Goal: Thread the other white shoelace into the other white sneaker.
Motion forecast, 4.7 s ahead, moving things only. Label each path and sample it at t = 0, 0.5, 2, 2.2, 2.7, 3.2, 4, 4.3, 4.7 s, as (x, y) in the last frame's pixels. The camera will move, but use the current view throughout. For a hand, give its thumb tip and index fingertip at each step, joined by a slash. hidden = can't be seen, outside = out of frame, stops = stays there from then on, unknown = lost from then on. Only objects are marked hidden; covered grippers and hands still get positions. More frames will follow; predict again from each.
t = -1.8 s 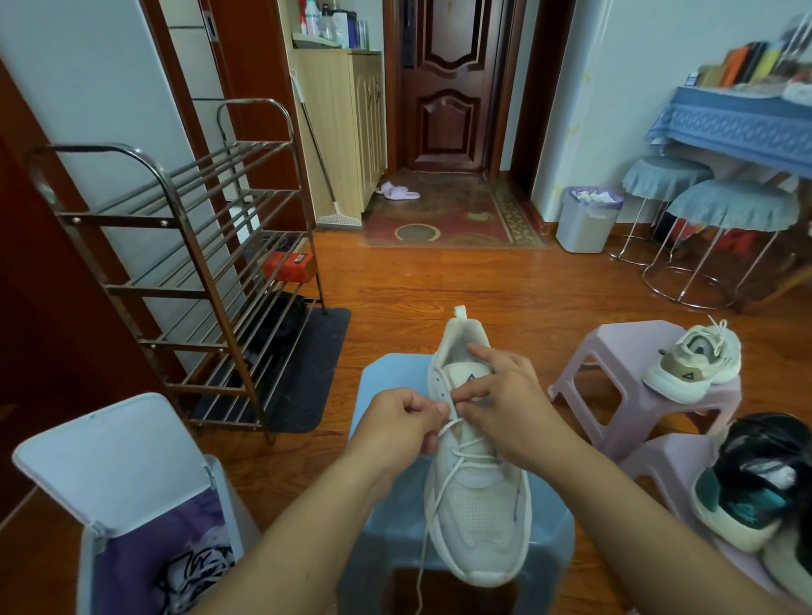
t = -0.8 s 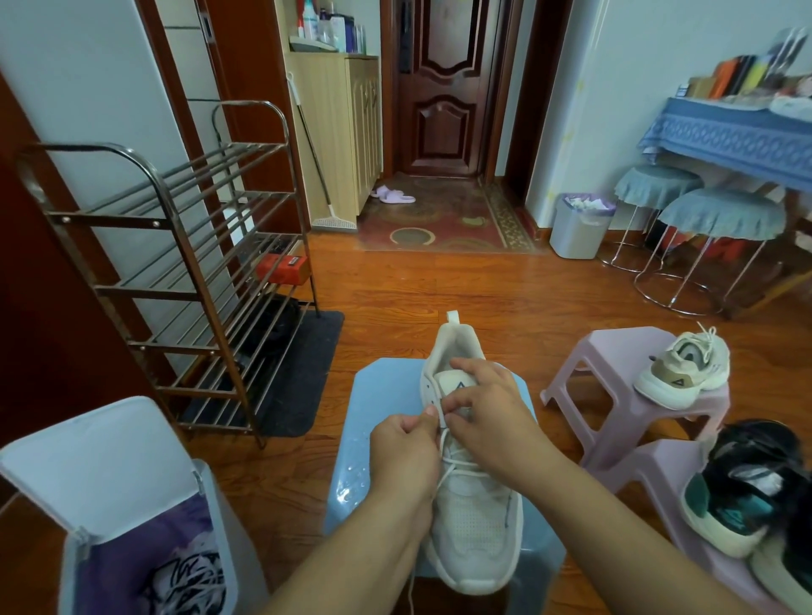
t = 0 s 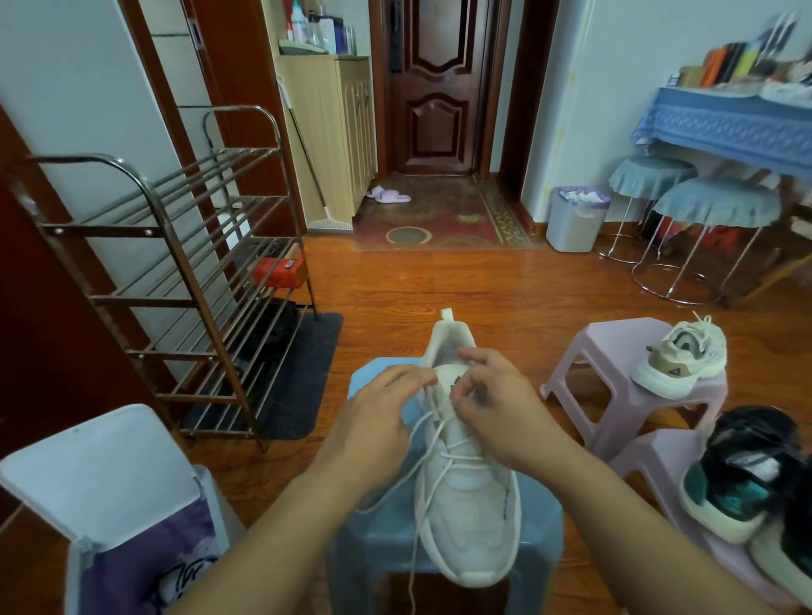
white shoelace: (443, 449) (446, 442) (474, 425) (471, 425) (468, 430) (475, 432) (484, 431) (478, 436) (465, 433)
left hand: (380, 421)/(438, 378) (400, 411)/(442, 379) (459, 427)/(456, 370) (457, 425)/(447, 364) (447, 415)/(451, 363) (451, 419)/(458, 372) (485, 396)/(494, 391) (479, 397)/(486, 399) (443, 374)/(450, 382)
right hand: (454, 394)/(452, 404) (463, 399)/(460, 387) (495, 400)/(508, 415) (496, 397)/(507, 416) (478, 393)/(491, 379) (523, 380)/(510, 402) (501, 393)/(500, 404) (493, 399)/(491, 411) (492, 379)/(474, 371)

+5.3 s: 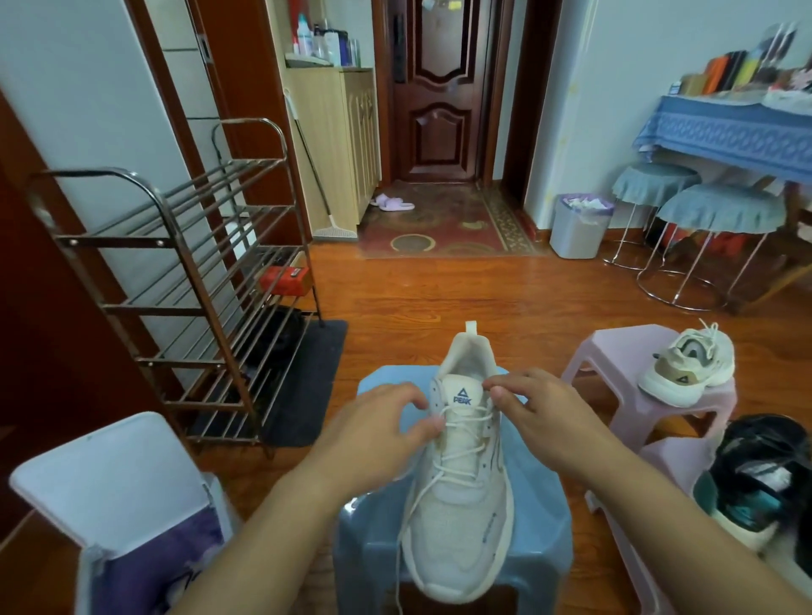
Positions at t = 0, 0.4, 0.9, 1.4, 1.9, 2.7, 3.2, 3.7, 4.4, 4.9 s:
white sneaker: (459, 477) (459, 478) (460, 477) (462, 478) (461, 477) (462, 478) (460, 481) (461, 483) (459, 484) (474, 468)
white shoelace: (457, 441) (455, 444) (454, 442) (454, 444) (454, 447) (458, 450) (450, 459) (454, 455) (453, 445) (461, 460)
left hand: (439, 414)/(425, 407) (435, 425)/(423, 430) (417, 425)/(405, 437) (401, 377)/(420, 388) (425, 375)/(442, 371) (442, 408)/(439, 398) (442, 407)/(445, 397) (432, 404)/(436, 403) (361, 381)/(346, 341) (450, 421)/(426, 410)
right hand: (493, 385)/(477, 386) (492, 386)/(478, 382) (492, 383)/(479, 381) (490, 372)/(479, 360) (466, 388)/(446, 381) (467, 387)/(469, 393) (446, 396)/(447, 402) (444, 385)/(438, 386) (474, 377)/(458, 358) (463, 380)/(456, 358)

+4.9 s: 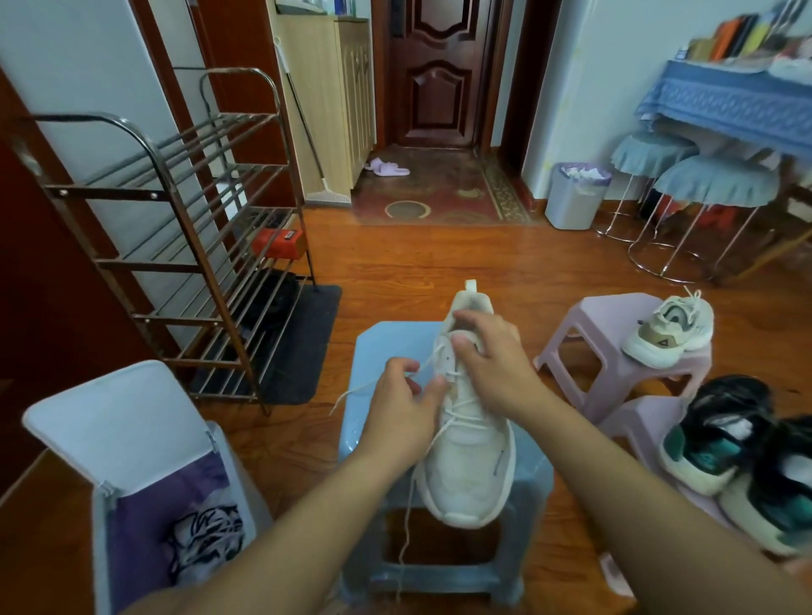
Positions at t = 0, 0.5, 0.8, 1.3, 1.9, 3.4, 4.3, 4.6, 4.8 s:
white shoelace: (454, 408) (454, 426) (481, 429) (539, 475) (504, 445) (486, 415) (465, 414) (455, 397) (452, 407)
left hand: (445, 372)/(422, 363) (441, 455)/(434, 449) (425, 421)/(445, 376) (505, 454)/(541, 443) (478, 416)/(477, 419) (488, 408)/(491, 407) (443, 386)/(426, 375) (323, 311)/(337, 321) (256, 342)/(261, 343)
right hand: (458, 335)/(452, 315) (462, 483)/(469, 440) (563, 549)/(543, 544) (744, 400)/(739, 440) (627, 362)/(609, 362) (496, 419)/(493, 423) (504, 392)/(477, 403) (509, 393)/(480, 402) (501, 388)/(483, 412)

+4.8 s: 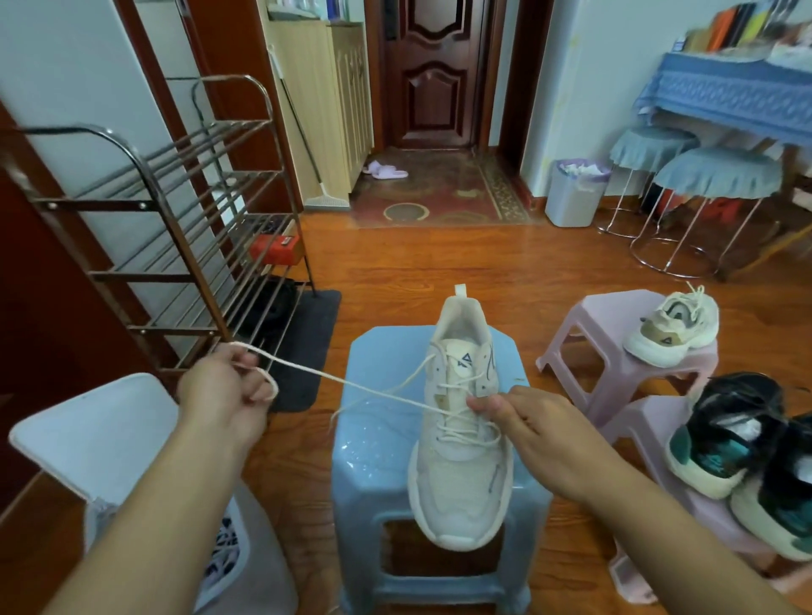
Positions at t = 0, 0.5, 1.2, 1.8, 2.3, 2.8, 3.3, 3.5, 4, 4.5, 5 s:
white shoelace: (444, 411) (457, 415) (447, 416) (449, 414) (437, 425) (441, 421) (444, 413) (444, 409) (450, 392) (440, 410) (449, 407)
left hand: (242, 350)/(246, 351) (449, 417)/(430, 417) (371, 389)/(380, 394) (406, 371)/(409, 381) (57, 427)/(69, 412) (330, 363)/(338, 372) (428, 404)/(419, 419) (424, 399)/(415, 410) (430, 394)/(427, 394) (431, 407)/(429, 413) (441, 418)/(449, 386)
right hand: (489, 392)/(475, 415) (489, 390)/(465, 408) (487, 394)/(470, 416) (471, 406)/(457, 395) (465, 410)/(452, 394) (471, 406)/(452, 392) (454, 407)/(445, 394) (451, 409)/(440, 395) (446, 402)/(434, 396) (442, 405)/(431, 388) (506, 371)/(498, 367)

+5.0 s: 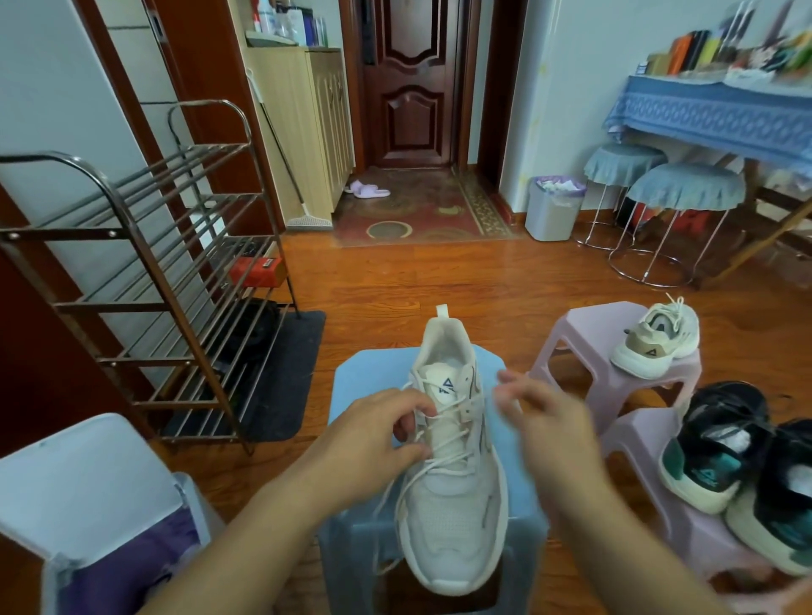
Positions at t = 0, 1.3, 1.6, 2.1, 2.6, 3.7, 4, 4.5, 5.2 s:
white sneaker: (449, 464) (451, 463) (453, 464) (453, 465) (462, 465) (466, 464) (457, 463) (454, 465) (440, 459)
white shoelace: (440, 437) (453, 432) (457, 440) (457, 440) (476, 438) (481, 438) (450, 424) (448, 430) (430, 423)
left hand: (432, 449)/(439, 415) (429, 439)/(445, 411) (424, 425)/(444, 416) (427, 414)/(442, 408) (463, 407)/(472, 399) (467, 402)/(472, 406) (362, 355)/(372, 355) (423, 445)/(393, 451) (265, 403)/(262, 411)
right hand: (497, 397)/(489, 393) (644, 434)/(653, 437) (518, 402)/(502, 408) (495, 407)/(491, 404) (493, 409)/(489, 423) (484, 407)/(478, 390) (476, 413)/(450, 378) (510, 421)/(450, 383) (505, 419)/(445, 387)

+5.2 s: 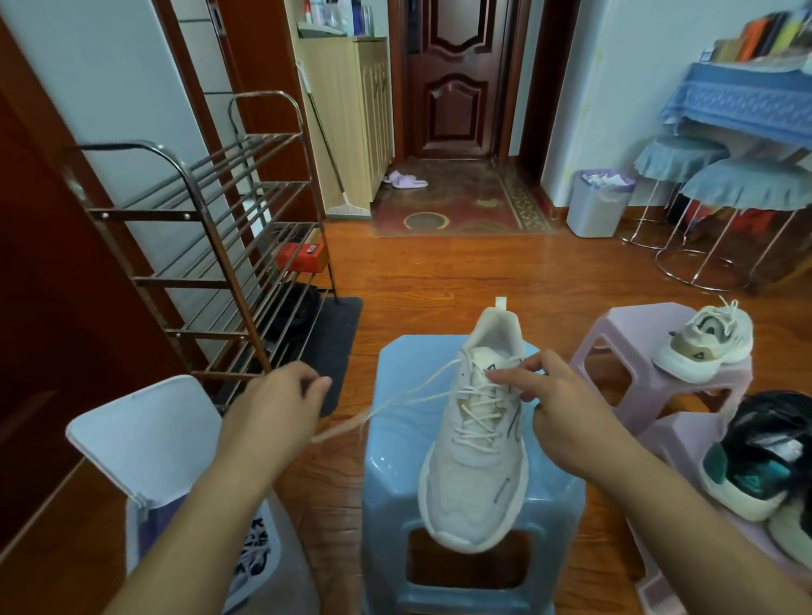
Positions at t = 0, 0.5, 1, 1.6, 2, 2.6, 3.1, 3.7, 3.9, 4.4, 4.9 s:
white sneaker: (482, 436) (500, 431) (500, 431) (492, 437) (487, 441) (483, 442) (490, 438) stops
white shoelace: (473, 403) (477, 408) (499, 424) (490, 397) (486, 400) (485, 401) (489, 397) (485, 404) (490, 404) (494, 404) (484, 402)
left hand: (324, 373)/(320, 381) (384, 302)/(406, 287) (481, 349)/(499, 323) (498, 406)/(455, 345) (497, 415)/(435, 343) (496, 420)/(457, 368) (474, 400)/(467, 372) (462, 393)/(445, 381) (464, 401)/(471, 388) (470, 413)/(469, 398) (474, 403)/(480, 394)
right hand: (546, 405)/(488, 371) (498, 428)/(460, 416) (505, 386)/(489, 379) (492, 352)/(486, 357) (478, 365)/(496, 357) (470, 332)/(475, 335) (526, 396)/(510, 368) (490, 408)/(511, 392) (498, 410)/(512, 387) (522, 391)/(510, 386) (516, 437)/(506, 419)

